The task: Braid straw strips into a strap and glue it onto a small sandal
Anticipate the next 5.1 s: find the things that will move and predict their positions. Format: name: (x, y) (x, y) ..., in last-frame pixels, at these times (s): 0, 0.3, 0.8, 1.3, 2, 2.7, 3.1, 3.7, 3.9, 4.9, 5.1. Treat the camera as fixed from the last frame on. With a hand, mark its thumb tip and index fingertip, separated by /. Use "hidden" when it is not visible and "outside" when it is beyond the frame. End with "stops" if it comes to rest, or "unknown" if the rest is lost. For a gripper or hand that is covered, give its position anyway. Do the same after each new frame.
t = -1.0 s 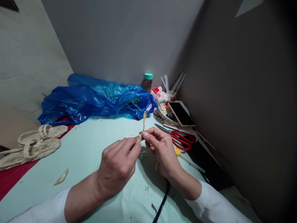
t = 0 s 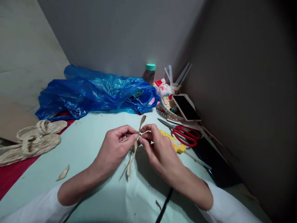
partly braided straw strips: (139, 134) (135, 132) (140, 135) (149, 139) (139, 133) (145, 131) (138, 136) (134, 132) (133, 132) (144, 149) (146, 150)
left hand: (139, 135)/(138, 138) (137, 132)/(135, 136) (143, 134)/(141, 139) (148, 142)/(151, 145) (138, 134)/(136, 128) (141, 154)/(146, 152) (142, 136)/(141, 139) (138, 136)/(139, 137) (137, 136)/(137, 137) (141, 152)/(147, 157) (141, 154)/(149, 160)
right hand: (142, 139)/(141, 137) (140, 147)/(136, 151) (146, 126)/(145, 137) (154, 120)/(157, 130) (137, 135)/(136, 143) (141, 131)/(136, 136) (139, 136)/(142, 137) (136, 154)/(132, 159) (131, 159)/(131, 163) (153, 124)/(152, 139) (153, 123)/(155, 139)

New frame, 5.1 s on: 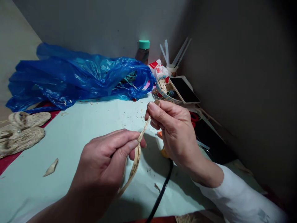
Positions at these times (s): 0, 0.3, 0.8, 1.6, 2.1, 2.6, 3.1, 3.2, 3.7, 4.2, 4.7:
partly braided straw strips: (141, 135) (133, 129) (126, 127) (133, 120) (124, 126) (119, 125) (131, 138) (133, 140) (139, 137) (143, 124) (165, 72)
left hand: (136, 140)/(146, 146) (136, 132)/(137, 129) (125, 131)/(126, 122) (128, 149)/(135, 144) (129, 125)/(132, 125) (124, 129)/(125, 135) (138, 142)/(137, 151) (140, 145)/(139, 154) (138, 143)/(142, 151) (143, 132)/(146, 137) (165, 82)/(162, 95)
right hand: (149, 103)/(151, 122) (145, 106)/(142, 117) (126, 133)/(127, 143) (129, 124)/(123, 134) (128, 134)/(120, 128) (126, 152)/(122, 158) (128, 119)/(127, 129) (132, 116)/(129, 130) (144, 106)/(144, 123) (165, 88)/(156, 105) (194, 24)/(179, 56)

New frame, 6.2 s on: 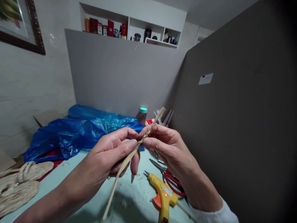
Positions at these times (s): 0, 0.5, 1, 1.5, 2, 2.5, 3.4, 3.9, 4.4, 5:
partly braided straw strips: (143, 139) (142, 134) (135, 135) (145, 128) (140, 129) (134, 129) (150, 139) (149, 144) (145, 138) (151, 145)
left hand: (141, 138)/(142, 147) (142, 140)/(135, 146) (134, 138)/(136, 133) (134, 146)/(135, 153) (138, 133)/(138, 142) (132, 134)/(136, 142) (150, 146)/(149, 160) (149, 151)/(148, 164) (145, 146)/(148, 148) (143, 154)/(142, 160)
right hand: (142, 140)/(141, 137) (138, 136)/(138, 140) (132, 138)/(134, 153) (141, 130)/(135, 135) (137, 132)/(139, 136) (135, 139)/(135, 141) (151, 122)/(149, 134) (153, 124)/(152, 135) (141, 146)/(138, 150) (150, 147)/(147, 156)

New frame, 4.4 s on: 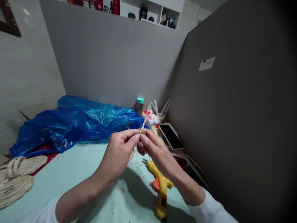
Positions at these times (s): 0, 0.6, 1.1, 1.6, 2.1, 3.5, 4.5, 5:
partly braided straw strips: (143, 127) (150, 134) (148, 135) (145, 136) (141, 134) (143, 135) stops
left hand: (143, 135)/(147, 137) (142, 143)/(141, 149) (142, 156)/(145, 159) (147, 141)/(145, 144) (141, 142)/(140, 150) (144, 142)/(140, 136) (140, 150)/(143, 151) (145, 143)/(146, 144)
right hand: (140, 135)/(137, 139) (148, 136)/(146, 144) (146, 139)/(143, 143) (144, 141)/(142, 140) (144, 147)/(141, 151) (140, 144)/(139, 149) (145, 142)/(145, 146) (146, 140)/(145, 148)

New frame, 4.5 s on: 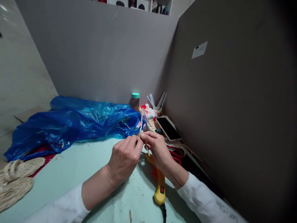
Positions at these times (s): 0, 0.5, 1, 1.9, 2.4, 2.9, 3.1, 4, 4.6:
partly braided straw strips: (141, 128) (140, 127) (136, 127) (145, 139) (148, 140) (138, 131) (138, 130) (143, 131) (139, 128)
left hand: (136, 143)/(139, 144) (141, 135)/(142, 137) (136, 135)/(134, 143) (148, 145)/(148, 152) (146, 146)/(149, 150) (138, 134)/(135, 133) (138, 137)/(136, 133) (136, 142)/(139, 146) (141, 138)/(139, 142)
right hand: (140, 134)/(141, 139) (141, 133)/(142, 141) (139, 141)/(136, 145) (147, 127)/(145, 136) (149, 126)/(149, 135) (136, 137)/(134, 143) (137, 138)/(138, 143) (140, 135)/(142, 140) (139, 138)/(139, 142)

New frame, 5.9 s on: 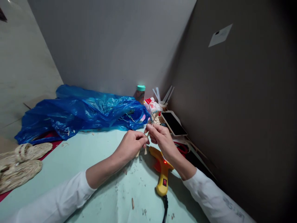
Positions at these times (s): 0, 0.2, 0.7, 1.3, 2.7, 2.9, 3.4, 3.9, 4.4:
partly braided straw strips: (148, 133) (152, 134) (147, 125) (146, 126) (146, 119) (145, 115) (148, 120) (150, 120) (145, 120)
left hand: (148, 139)/(147, 147) (152, 140)/(149, 150) (144, 132)/(146, 134) (142, 130)/(141, 131) (145, 131)/(145, 133) (150, 129)/(148, 127) (144, 130)/(148, 131) (143, 132)/(146, 133) (142, 129)/(144, 130)
right hand: (148, 124)/(148, 131) (153, 122)/(153, 132) (146, 127)/(143, 129) (144, 129)/(144, 135) (146, 127)/(147, 132) (147, 127)/(144, 130) (144, 131)/(142, 132) (146, 134)/(146, 138) (145, 137)/(143, 141)

